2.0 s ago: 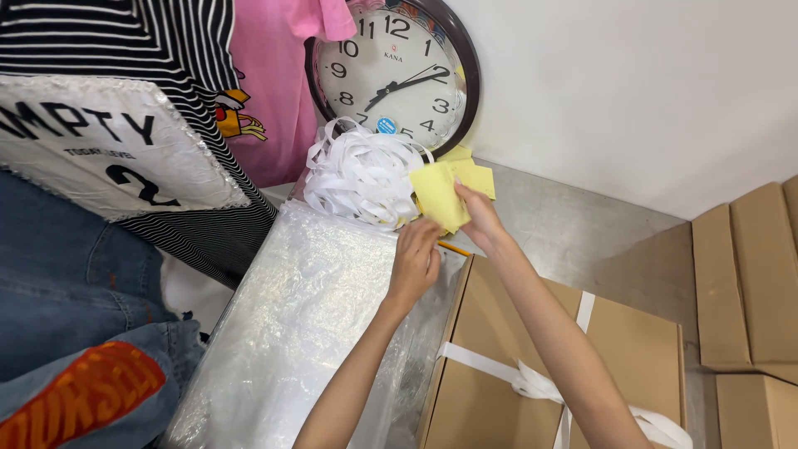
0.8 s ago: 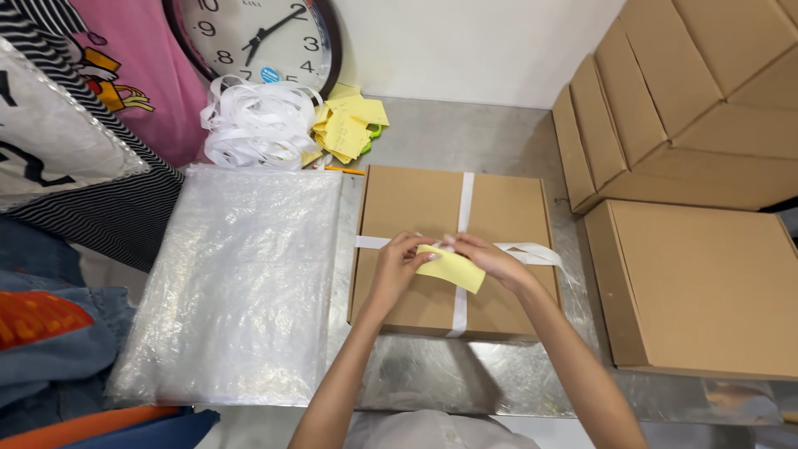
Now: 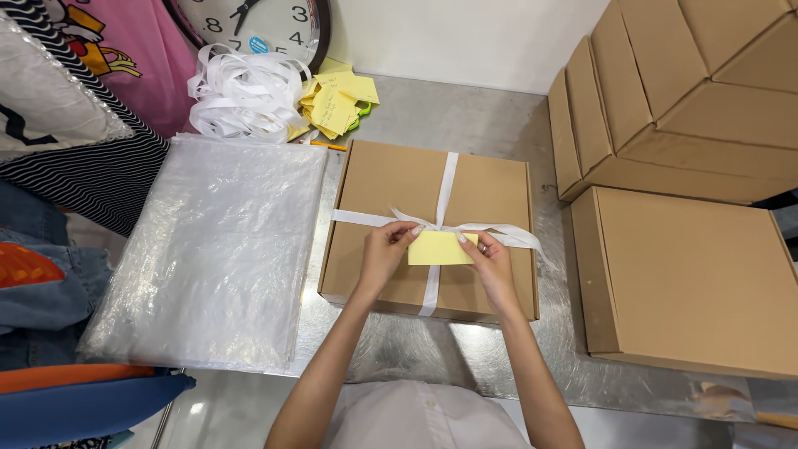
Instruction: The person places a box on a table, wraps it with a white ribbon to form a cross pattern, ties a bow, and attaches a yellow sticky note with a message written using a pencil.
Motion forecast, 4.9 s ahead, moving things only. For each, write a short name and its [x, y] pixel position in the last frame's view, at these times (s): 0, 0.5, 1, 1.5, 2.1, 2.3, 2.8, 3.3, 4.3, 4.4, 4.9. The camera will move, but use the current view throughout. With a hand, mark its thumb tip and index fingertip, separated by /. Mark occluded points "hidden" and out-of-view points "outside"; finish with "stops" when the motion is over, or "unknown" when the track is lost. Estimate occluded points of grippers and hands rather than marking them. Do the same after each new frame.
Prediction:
yellow sticky note: [443, 248] [437, 246] [432, 245] [427, 242] [429, 253] [421, 245] [350, 212] [294, 194] [359, 208] [382, 221] [381, 245]
orange-yellow pencil with eraser: [330, 146] [330, 146] [330, 146] [330, 146] [330, 146] [330, 146] [330, 146] [339, 141] [393, 179] [400, 201] [420, 230]
left hand: [420, 231]/[419, 225] [418, 236]/[416, 228] [411, 231]/[412, 222] [405, 228]/[408, 225] [406, 227]/[407, 233] [393, 218]/[394, 227] [330, 190]/[332, 198] [278, 184]/[281, 184] [349, 196]/[351, 193] [376, 205]/[378, 204] [361, 232]/[364, 233]
right hand: [461, 238]/[461, 232] [450, 241]/[459, 222] [453, 235]/[457, 230] [454, 229]/[459, 227] [425, 240]/[424, 235] [436, 237]/[433, 234] [368, 200]/[362, 198] [355, 148]/[351, 141] [377, 177]/[374, 175] [384, 195]/[389, 204] [407, 219]/[417, 232]

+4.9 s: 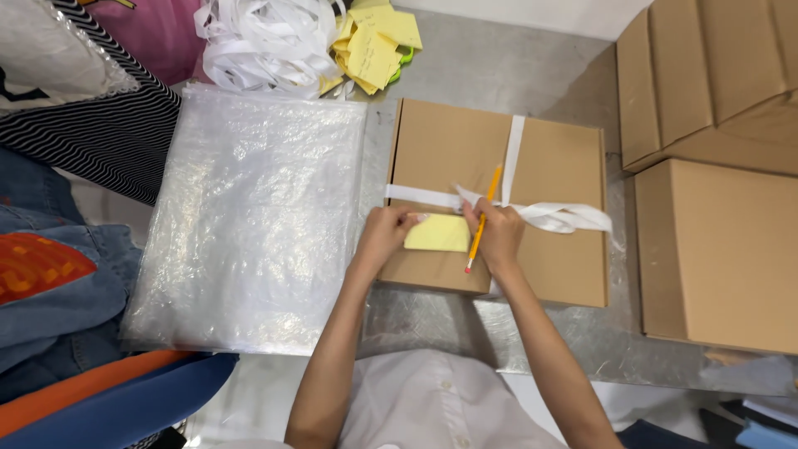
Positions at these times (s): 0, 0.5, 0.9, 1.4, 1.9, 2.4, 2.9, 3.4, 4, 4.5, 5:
yellow sticky note: [439, 233] [419, 248] stops
orange-yellow pencil with eraser: [484, 218] [446, 215] [470, 215] [468, 223] [465, 225] [466, 232] [463, 235] [464, 234] [464, 235] [464, 236] [471, 229]
left hand: [418, 220]/[420, 220] [414, 232]/[388, 215] [402, 236]/[397, 230] [409, 249]/[392, 228] stops
right hand: [467, 204]/[479, 219] [433, 192]/[420, 192] [467, 190]/[439, 180] [440, 204]/[446, 217] [408, 229]/[419, 241] [407, 223]/[417, 240] [409, 227]/[418, 240] [410, 227]/[419, 240] stops

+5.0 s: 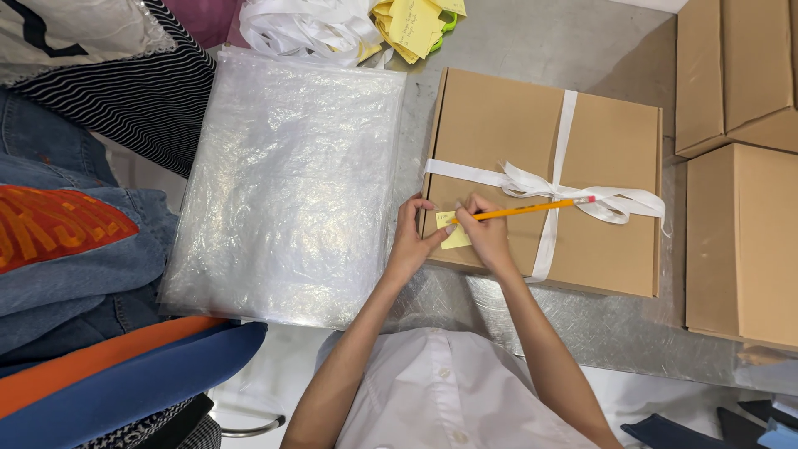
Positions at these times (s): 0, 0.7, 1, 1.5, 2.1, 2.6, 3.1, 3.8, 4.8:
orange-yellow pencil with eraser: [521, 210] [521, 216] [530, 216] [528, 216] [531, 219] [532, 219] [543, 216] stops
right hand: [457, 206]/[468, 220] [463, 206]/[474, 220] [468, 205]/[479, 219] [469, 206]/[478, 220] [472, 204]/[480, 221] [475, 203]/[482, 219] [481, 203]/[490, 219] stops

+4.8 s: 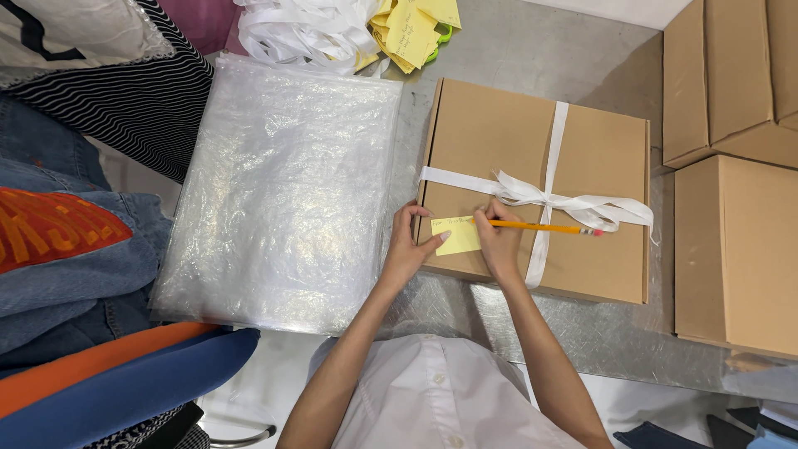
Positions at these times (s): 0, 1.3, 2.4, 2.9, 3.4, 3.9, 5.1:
orange-yellow pencil with eraser: [537, 227] [544, 225] [551, 227] [555, 227] [558, 227] [571, 235] [506, 244]
right hand: [480, 213]/[487, 225] [486, 215]/[494, 227] [493, 213]/[499, 226] [497, 212]/[503, 224] [499, 213]/[504, 226] [510, 213]/[515, 225] [453, 223]/[459, 239]

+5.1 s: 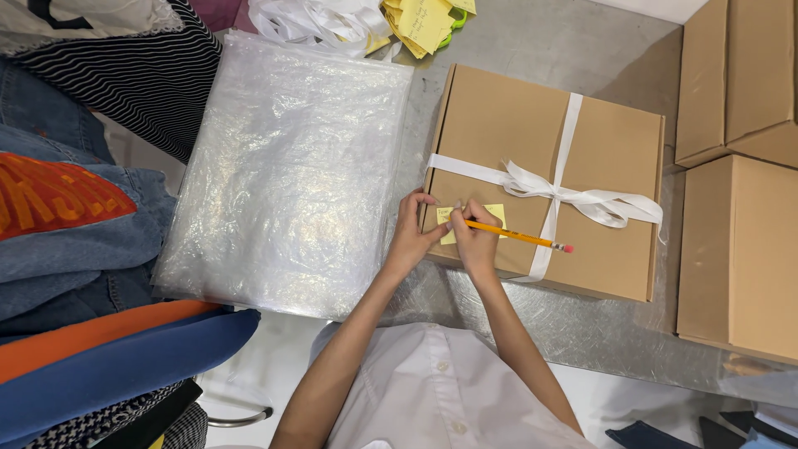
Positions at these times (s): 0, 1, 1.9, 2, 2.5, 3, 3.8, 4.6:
orange-yellow pencil with eraser: [511, 234] [518, 230] [522, 226] [537, 219] [526, 226] stops
right hand: [459, 211]/[464, 228] [464, 211]/[471, 228] [466, 212]/[473, 225] [474, 209]/[483, 221] [467, 206]/[478, 224] [469, 207]/[480, 223] [473, 210]/[481, 227] [475, 210]/[483, 226]

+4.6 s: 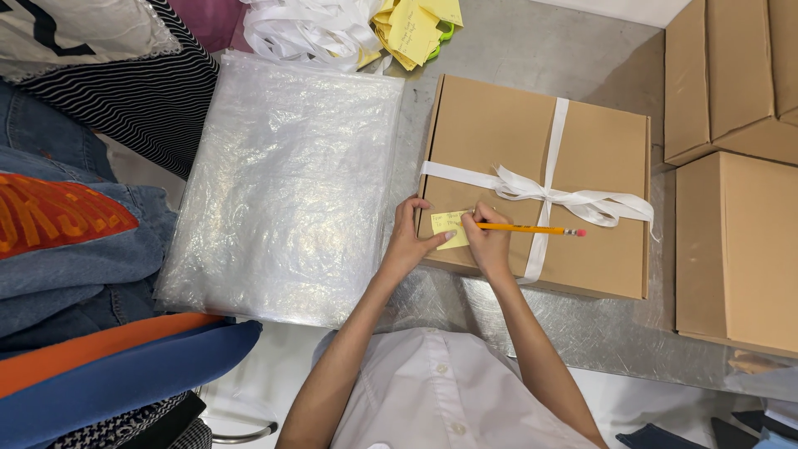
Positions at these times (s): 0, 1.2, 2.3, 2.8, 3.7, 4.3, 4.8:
orange-yellow pencil with eraser: [522, 228] [535, 226] [541, 228] [544, 230] [544, 233] stops
right hand: [469, 215]/[477, 230] [477, 215]/[487, 229] [487, 214]/[492, 227] [486, 214]/[494, 230] [491, 214]/[497, 229] [496, 216]/[501, 230] [496, 216]/[504, 228]

